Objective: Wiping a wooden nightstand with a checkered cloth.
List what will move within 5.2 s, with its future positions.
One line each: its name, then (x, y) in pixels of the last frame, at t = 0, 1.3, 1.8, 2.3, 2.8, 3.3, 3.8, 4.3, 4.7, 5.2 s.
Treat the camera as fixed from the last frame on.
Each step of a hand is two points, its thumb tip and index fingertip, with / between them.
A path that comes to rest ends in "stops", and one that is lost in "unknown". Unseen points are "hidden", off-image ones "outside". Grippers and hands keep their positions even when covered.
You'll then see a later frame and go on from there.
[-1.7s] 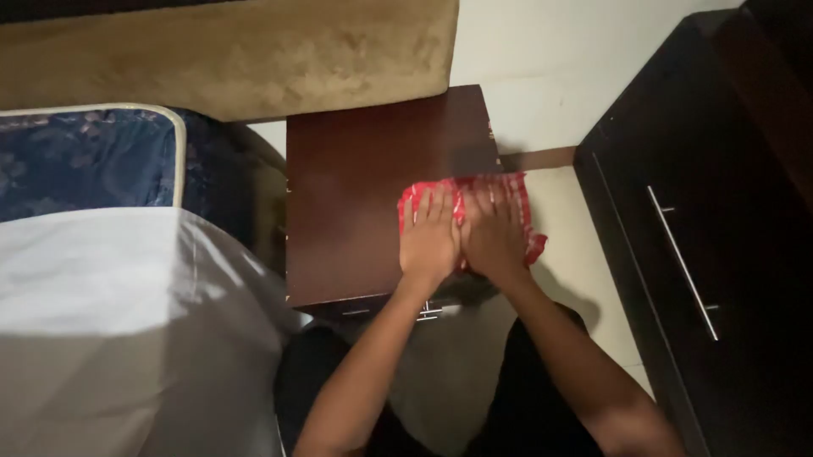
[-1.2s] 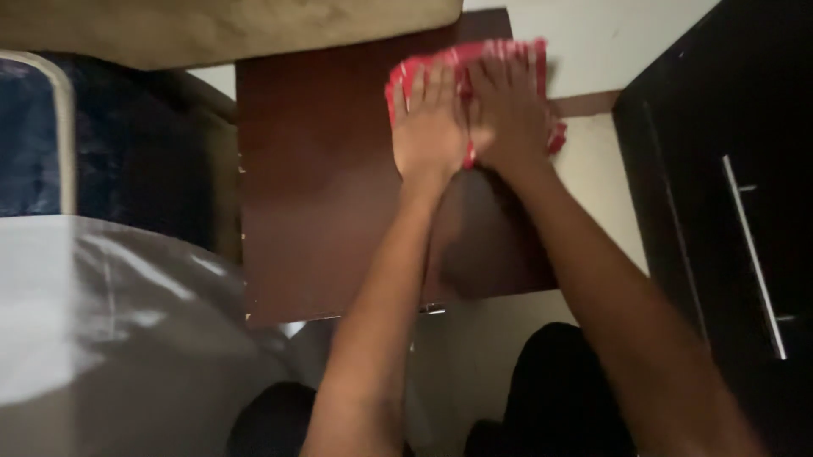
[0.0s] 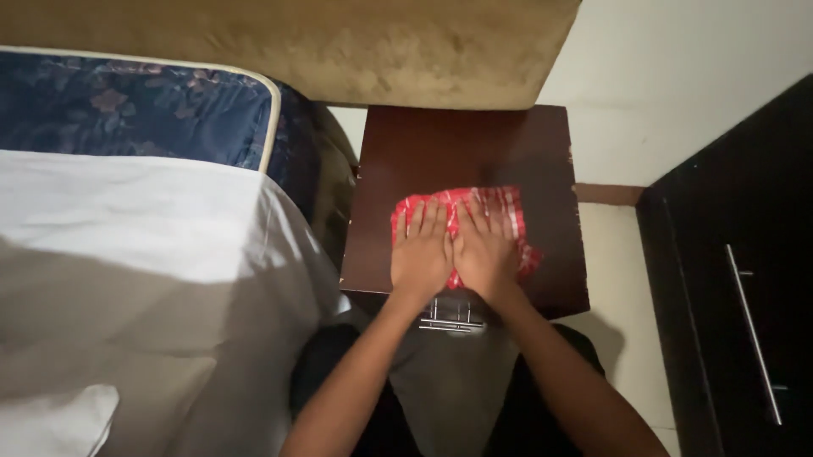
red and white checkered cloth: (460, 237) (440, 248) (419, 199) (413, 147) (419, 210) (428, 250) (411, 172) (412, 154) (407, 224) (414, 271)
left hand: (447, 234)/(439, 204) (428, 244)/(419, 213) (405, 198)/(397, 173) (402, 140)/(396, 119) (406, 208)/(397, 181) (415, 248)/(414, 221) (401, 170)/(403, 148) (405, 152)/(401, 124) (398, 222)/(392, 192) (401, 270)/(392, 240)
right hand: (456, 236)/(463, 203) (436, 245)/(444, 209) (413, 194)/(423, 165) (410, 141)/(415, 114) (411, 207)/(424, 174) (424, 249)/(431, 215) (406, 170)/(414, 142) (402, 144)/(418, 125) (404, 220)/(409, 190) (411, 268)/(413, 235)

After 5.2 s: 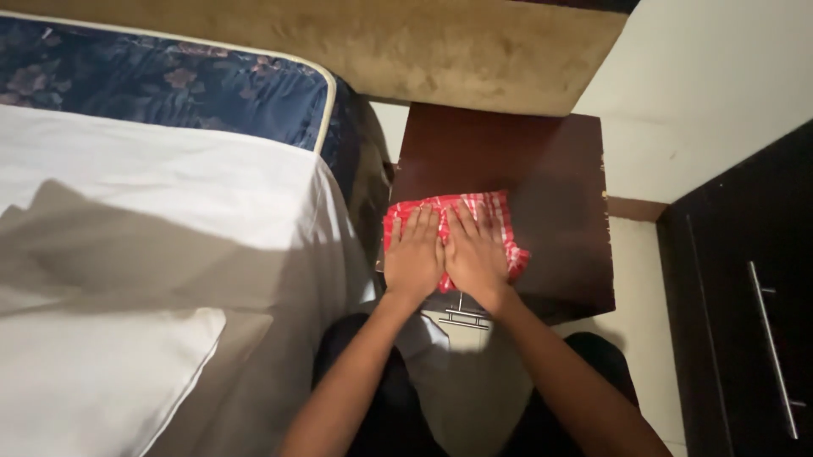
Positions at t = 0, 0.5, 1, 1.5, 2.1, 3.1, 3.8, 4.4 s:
red and white checkered cloth: (451, 241) (443, 169) (460, 201) (496, 256) (525, 175) (533, 257) (557, 159) (537, 206)
left hand: (439, 238)/(432, 210) (434, 166)/(429, 141) (451, 200)/(445, 171) (485, 256)/(478, 224) (516, 172)/(514, 146) (522, 254)/(520, 222) (555, 158)/(549, 130) (526, 202)/(523, 175)
right hand: (447, 238)/(452, 207) (442, 166)/(448, 141) (456, 198)/(466, 170) (496, 254)/(501, 221) (525, 170)/(539, 143) (531, 257)/(544, 225) (559, 157)/(571, 132) (534, 201)/(550, 172)

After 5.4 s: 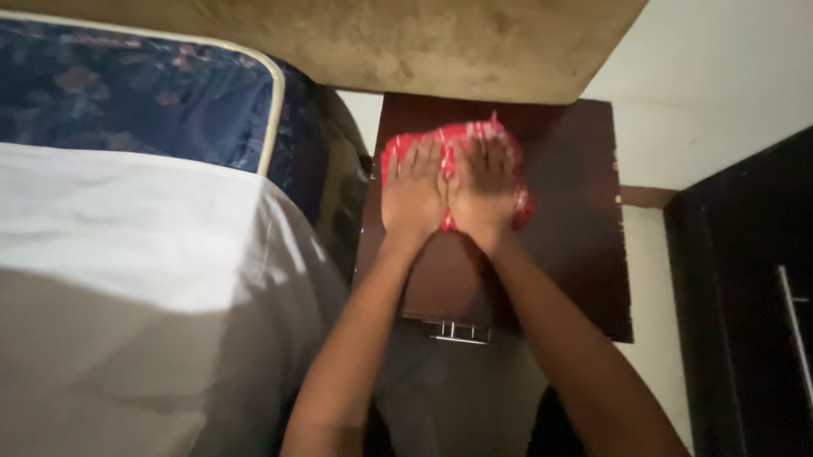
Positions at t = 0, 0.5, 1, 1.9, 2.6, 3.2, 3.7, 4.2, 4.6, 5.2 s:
red and white checkered cloth: (453, 176) (456, 172) (510, 258) (550, 147) (480, 286) (441, 177) (448, 209) (501, 283) (537, 203) (554, 190)
left hand: (442, 175)/(434, 143) (447, 170)/(439, 137) (495, 254)/(493, 214) (546, 142)/(546, 109) (472, 287)/(468, 247) (436, 175)/(429, 144) (447, 210)/(436, 176) (499, 283)/(490, 244) (538, 202)/(527, 167) (547, 188)/(541, 154)
right hand: (450, 174)/(460, 143) (458, 172)/(467, 142) (507, 256)/(532, 212) (554, 146)/(573, 119) (485, 287)/(497, 249) (445, 175)/(455, 146) (449, 210)/(468, 179) (508, 286)/(521, 250) (544, 200)/(560, 168) (559, 187)/(581, 150)

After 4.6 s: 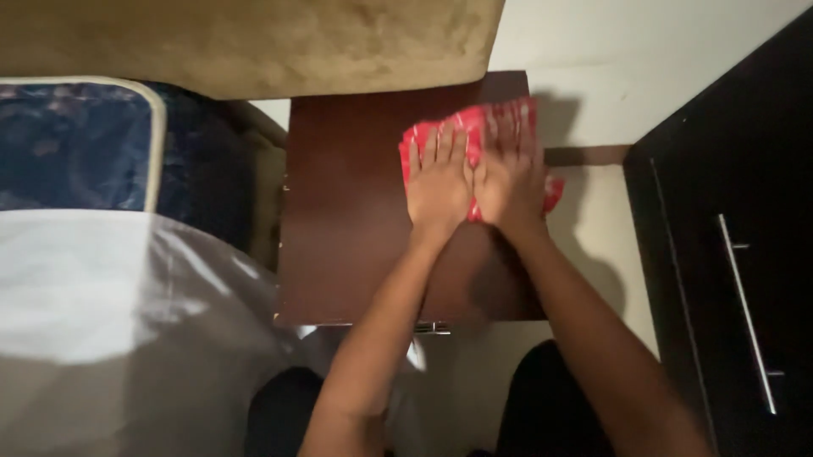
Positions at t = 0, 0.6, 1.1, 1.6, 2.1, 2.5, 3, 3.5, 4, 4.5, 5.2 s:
red and white checkered cloth: (474, 164) (488, 147) (397, 272) (373, 205) (362, 165) (363, 274) (373, 231) (392, 182) (457, 280) (467, 227) (474, 202)
left hand: (475, 163)/(460, 129) (481, 146)/(471, 113) (387, 281)/(373, 245) (362, 207)/(349, 174) (353, 167)/(342, 136) (352, 279)/(337, 246) (365, 235)/(351, 203) (384, 185)/(372, 152) (449, 281)/(433, 242) (462, 227)/(452, 189) (467, 206)/(457, 166)
right hand: (478, 159)/(487, 123) (492, 143)/(506, 101) (400, 273)/(403, 229) (373, 206)/(379, 168) (364, 163)/(369, 130) (364, 271)/(365, 231) (374, 228)/(376, 191) (396, 183)/(399, 147) (459, 279)/(464, 239) (473, 226)/(482, 189) (478, 199)/(493, 160)

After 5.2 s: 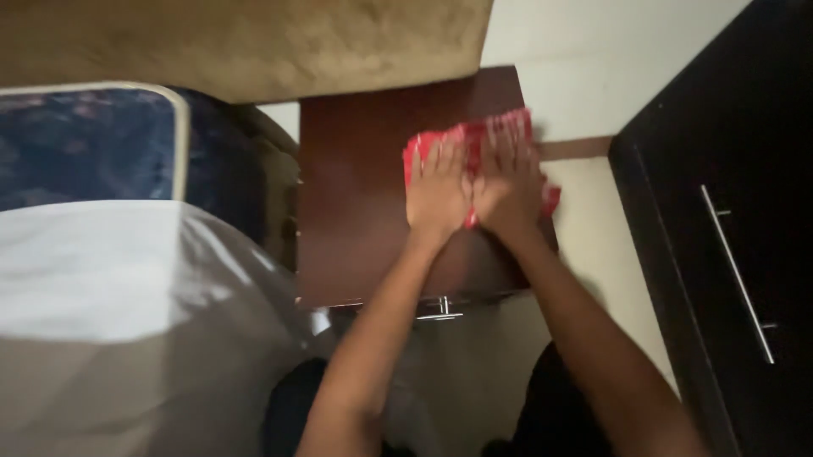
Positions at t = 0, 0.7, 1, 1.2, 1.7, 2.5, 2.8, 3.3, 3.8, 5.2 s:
red and white checkered cloth: (474, 173) (402, 239) (376, 184) (368, 158) (383, 194) (463, 178) (468, 137) (464, 211) (380, 247) (398, 285)
left hand: (467, 177)/(456, 141) (394, 242)/(382, 208) (368, 184)/(355, 155) (359, 156)/(348, 129) (375, 197)/(364, 166) (457, 178)/(447, 146) (462, 138)/(452, 110) (457, 213)/(445, 179) (371, 250)/(356, 217) (395, 293)/(379, 257)
right hand: (477, 169)/(490, 131) (403, 238)/(406, 201) (377, 182)/(381, 151) (363, 155)/(372, 124) (383, 193)/(390, 158) (467, 175)/(476, 133) (472, 127)/(480, 100) (467, 212)/(475, 170) (381, 247)/(388, 209) (403, 294)/(405, 255)

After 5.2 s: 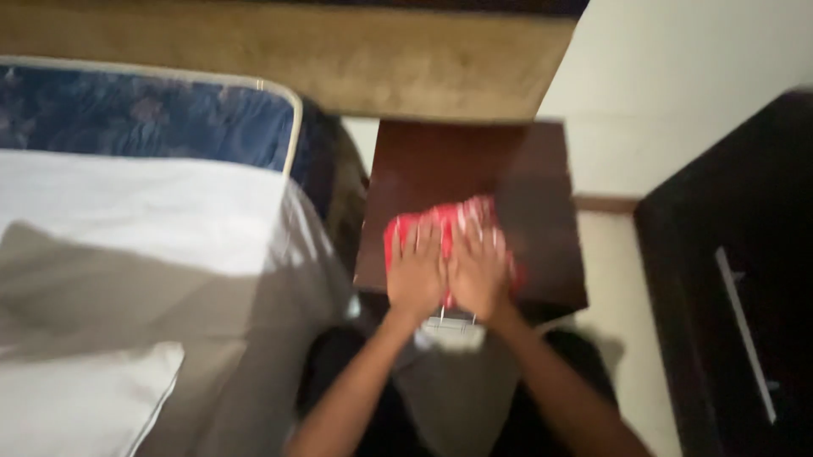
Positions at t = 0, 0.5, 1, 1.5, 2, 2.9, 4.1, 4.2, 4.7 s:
red and white checkered cloth: (448, 253) (501, 213) (522, 152) (518, 239) (517, 246) (510, 217) (416, 163) (413, 165) (418, 243)
left hand: (444, 259)/(435, 227) (495, 212)/(489, 185) (514, 148)/(508, 124) (511, 241)/(502, 208) (514, 243)/(507, 211) (507, 215)/(500, 186) (407, 162)/(402, 141) (405, 167)/(401, 145) (410, 246)/(401, 219)
right hand: (451, 260)/(458, 228) (500, 209)/(514, 178) (524, 149)/(540, 127) (520, 239)/(538, 201) (518, 242)/(534, 210) (506, 217)/(524, 183) (418, 162)/(425, 139) (416, 164)/(423, 141) (418, 242)/(427, 212)

